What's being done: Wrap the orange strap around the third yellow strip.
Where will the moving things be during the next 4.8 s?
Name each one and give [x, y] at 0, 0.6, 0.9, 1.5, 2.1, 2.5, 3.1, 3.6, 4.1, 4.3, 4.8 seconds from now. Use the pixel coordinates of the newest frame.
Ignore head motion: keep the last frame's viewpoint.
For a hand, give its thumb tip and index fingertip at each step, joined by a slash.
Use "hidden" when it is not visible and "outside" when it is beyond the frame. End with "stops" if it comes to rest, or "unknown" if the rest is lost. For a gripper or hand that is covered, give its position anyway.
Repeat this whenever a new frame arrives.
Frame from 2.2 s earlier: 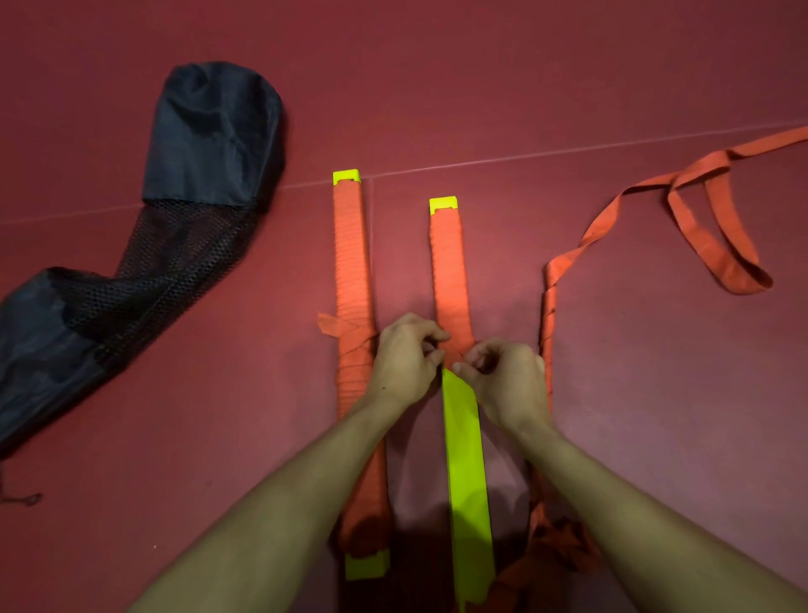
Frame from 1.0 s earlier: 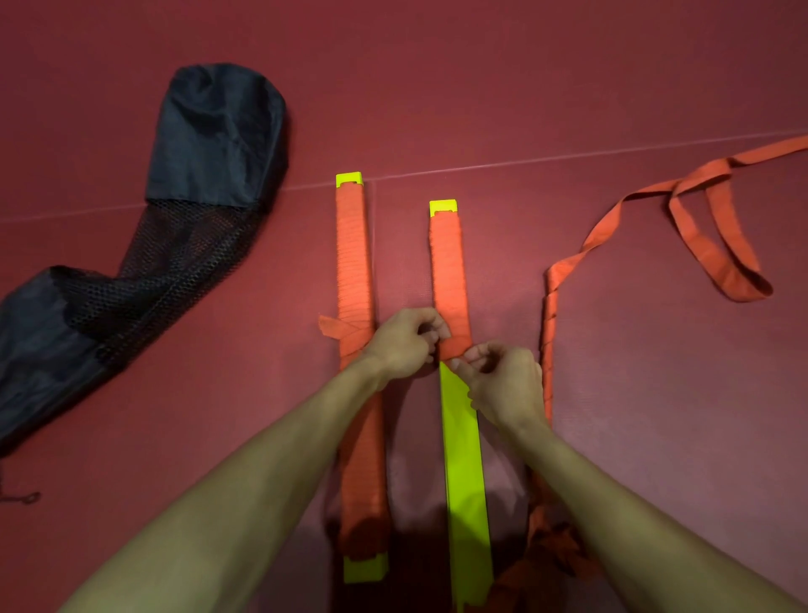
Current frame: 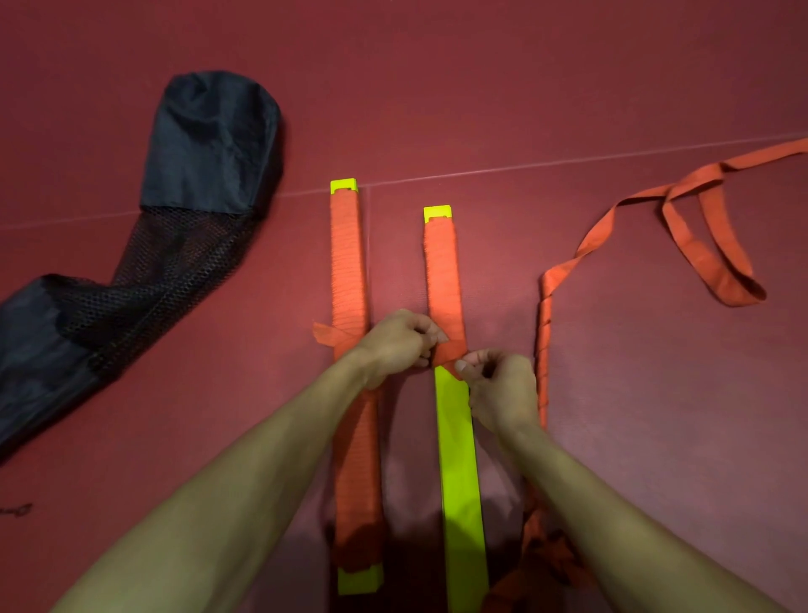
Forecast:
left hand: [429, 340]/[446, 346] [440, 359]/[442, 351] [428, 344]/[446, 345] [435, 344]/[447, 341] [436, 351]/[449, 347] [441, 351]/[449, 348] [436, 353]/[448, 346] [439, 345]/[442, 347] [426, 326]/[432, 331] [425, 328]/[433, 325] [429, 335]/[426, 337]
right hand: [456, 361]/[459, 374] [449, 357]/[455, 373] [448, 355]/[457, 369] [452, 355]/[457, 366] [456, 355]/[458, 365] [451, 355]/[456, 366] [454, 357]/[458, 366] [453, 356]/[458, 364] [444, 357]/[452, 335] stops

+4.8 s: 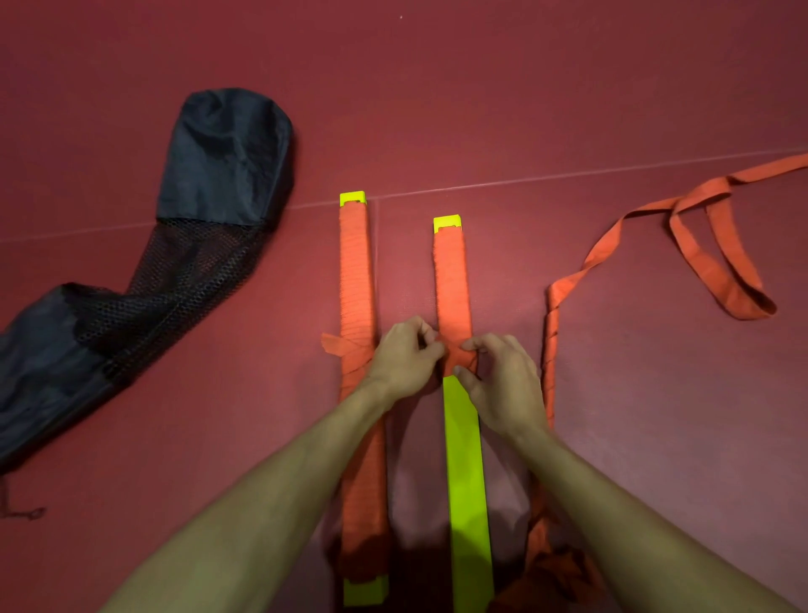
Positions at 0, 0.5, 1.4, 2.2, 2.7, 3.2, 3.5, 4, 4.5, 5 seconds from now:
yellow strip bundle half wrapped in orange: [461, 407] [461, 405] [471, 405] [485, 408] [490, 403] [501, 410] stops
left hand: [436, 346]/[432, 348] [444, 345]/[435, 346] [463, 349]/[447, 351] [479, 363]/[464, 341] [474, 349]/[466, 351] [490, 361]/[479, 347] [479, 355]/[472, 357] [477, 360]/[469, 364] [474, 359]/[466, 362] [470, 357]/[463, 344]
right hand: [455, 370]/[462, 348] [455, 358]/[466, 348] [450, 378]/[474, 342] [473, 382]/[492, 361] [480, 367]/[502, 354] [487, 378]/[508, 357] [487, 369]/[509, 360] [483, 405]/[500, 358] [493, 407]/[502, 353] [491, 401]/[502, 344]

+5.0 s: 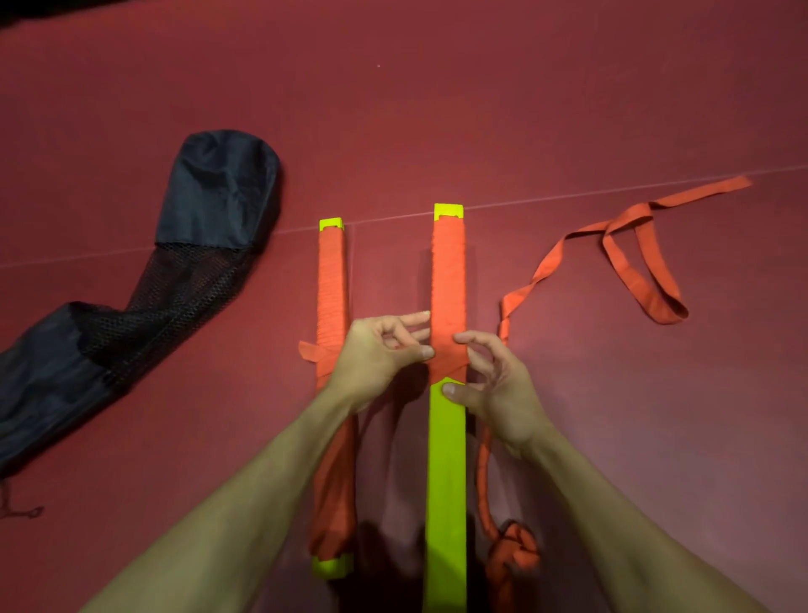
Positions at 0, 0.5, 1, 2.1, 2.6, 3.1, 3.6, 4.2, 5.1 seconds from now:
yellow strip bundle half wrapped in orange: [447, 404] [444, 378] [484, 389] hidden hidden hidden hidden hidden hidden
long orange strap: [542, 274] [542, 274] [542, 274] [663, 269] [633, 361] [674, 351] [680, 333] [737, 314] [794, 428]
left hand: [424, 357]/[415, 345] [439, 373]/[424, 302] [489, 419]/[541, 360] unknown
right hand: [441, 395]/[450, 345] [450, 378]/[485, 323] [489, 485]/[488, 448] unknown

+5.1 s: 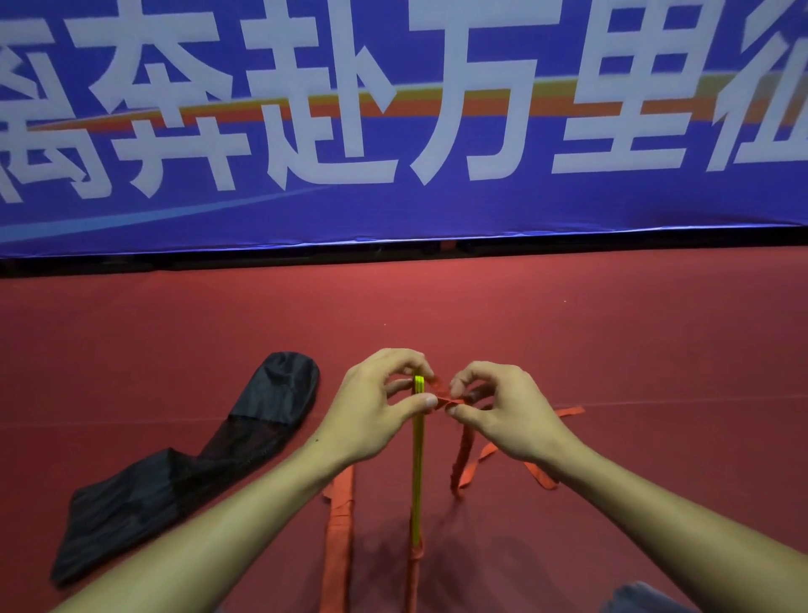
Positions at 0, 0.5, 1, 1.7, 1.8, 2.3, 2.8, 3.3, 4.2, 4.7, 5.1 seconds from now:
yellow strip bundle half wrapped in orange: [417, 490] [403, 484] [402, 484] [393, 482] [393, 482] [399, 484] [415, 491] [412, 488] [406, 483] [400, 480] [398, 480]
long orange strap: [467, 434] [482, 430] [498, 438] [499, 432] [501, 432] [491, 518] [449, 455] [460, 440] [491, 432] [497, 417] [496, 414]
left hand: [433, 399]/[433, 378] [405, 390]/[413, 371] [398, 389]/[413, 370] [382, 380]/[393, 358] [381, 380]/[393, 358] [395, 389]/[405, 367] [422, 401]/[433, 374] [417, 394]/[429, 367] [398, 381]/[418, 364] [390, 375]/[413, 363] [386, 373]/[407, 360]
right hand: [446, 407]/[454, 399] [468, 407]/[455, 400] [482, 417]/[465, 417] [520, 431]/[483, 413] [509, 426]/[481, 418] [454, 404]/[460, 422] [412, 428]/[451, 397] [447, 403]/[452, 383] [480, 392]/[474, 385] [454, 417]/[454, 378] [457, 414]/[458, 370]

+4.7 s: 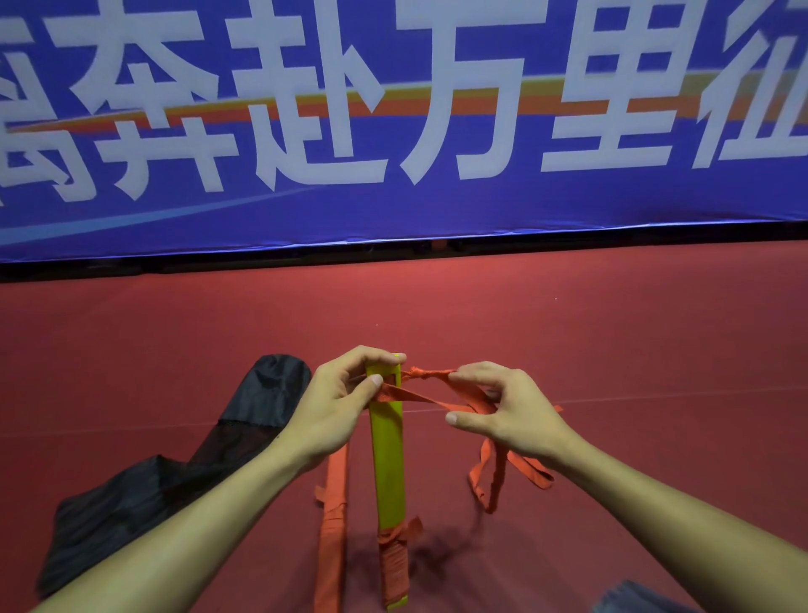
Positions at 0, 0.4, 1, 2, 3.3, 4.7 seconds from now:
long orange strap: [486, 417] [485, 414] [486, 413] [502, 422] [495, 389] [481, 394]
left hand: [378, 377]/[401, 364] [374, 375]/[394, 361] [368, 373]/[389, 360] [370, 370]/[391, 357] [369, 366]/[390, 345] [394, 374]/[408, 365]
right hand: [443, 418]/[443, 378] [446, 415]/[447, 370] [450, 420]/[449, 373] [490, 395]/[472, 365] [480, 396]/[479, 377] [476, 390]/[506, 403]

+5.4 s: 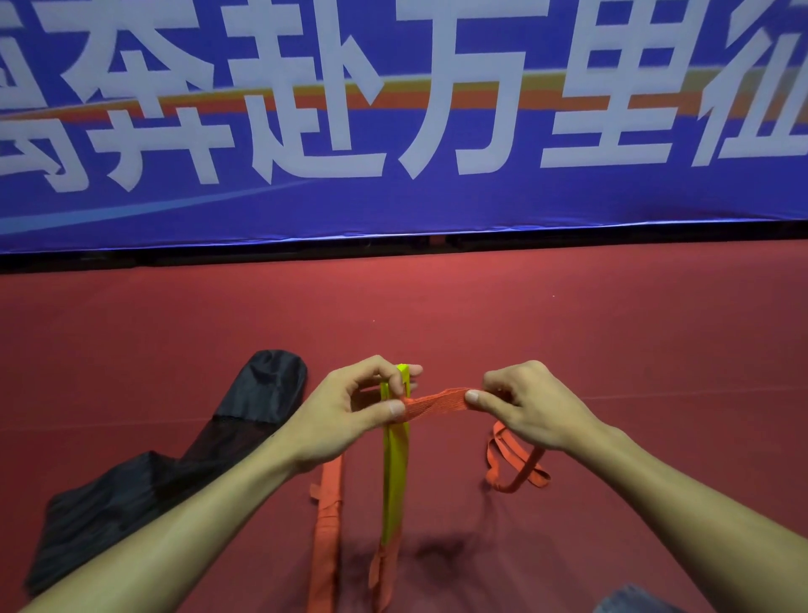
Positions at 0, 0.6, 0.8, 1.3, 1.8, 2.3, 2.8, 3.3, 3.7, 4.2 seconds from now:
yellow strip bundle half wrapped in orange: [394, 487] [396, 480] [394, 477] [396, 475] [399, 474] [408, 472] [409, 473] [407, 470] [409, 469] [404, 473]
long orange strap: [467, 401] [457, 400] [453, 399] [448, 399] [488, 447] [490, 456] [481, 461] [483, 465] [480, 465] [479, 457]
left hand: [406, 409]/[402, 399] [397, 410]/[415, 367] [396, 401]/[423, 370] [420, 414]/[421, 384] [415, 399]/[415, 385] [412, 412]/[424, 353] [417, 398]/[428, 365] [401, 380]/[420, 353] [430, 426]/[415, 335] [417, 413]/[409, 328]
right hand: [465, 392]/[505, 412] [453, 390]/[492, 410] [451, 390]/[489, 412] [446, 389]/[446, 394] [438, 394]/[454, 399] [428, 401]/[447, 402] [419, 401]/[420, 394] [415, 403]/[421, 408] [413, 396]/[434, 418] [414, 403]/[420, 400]

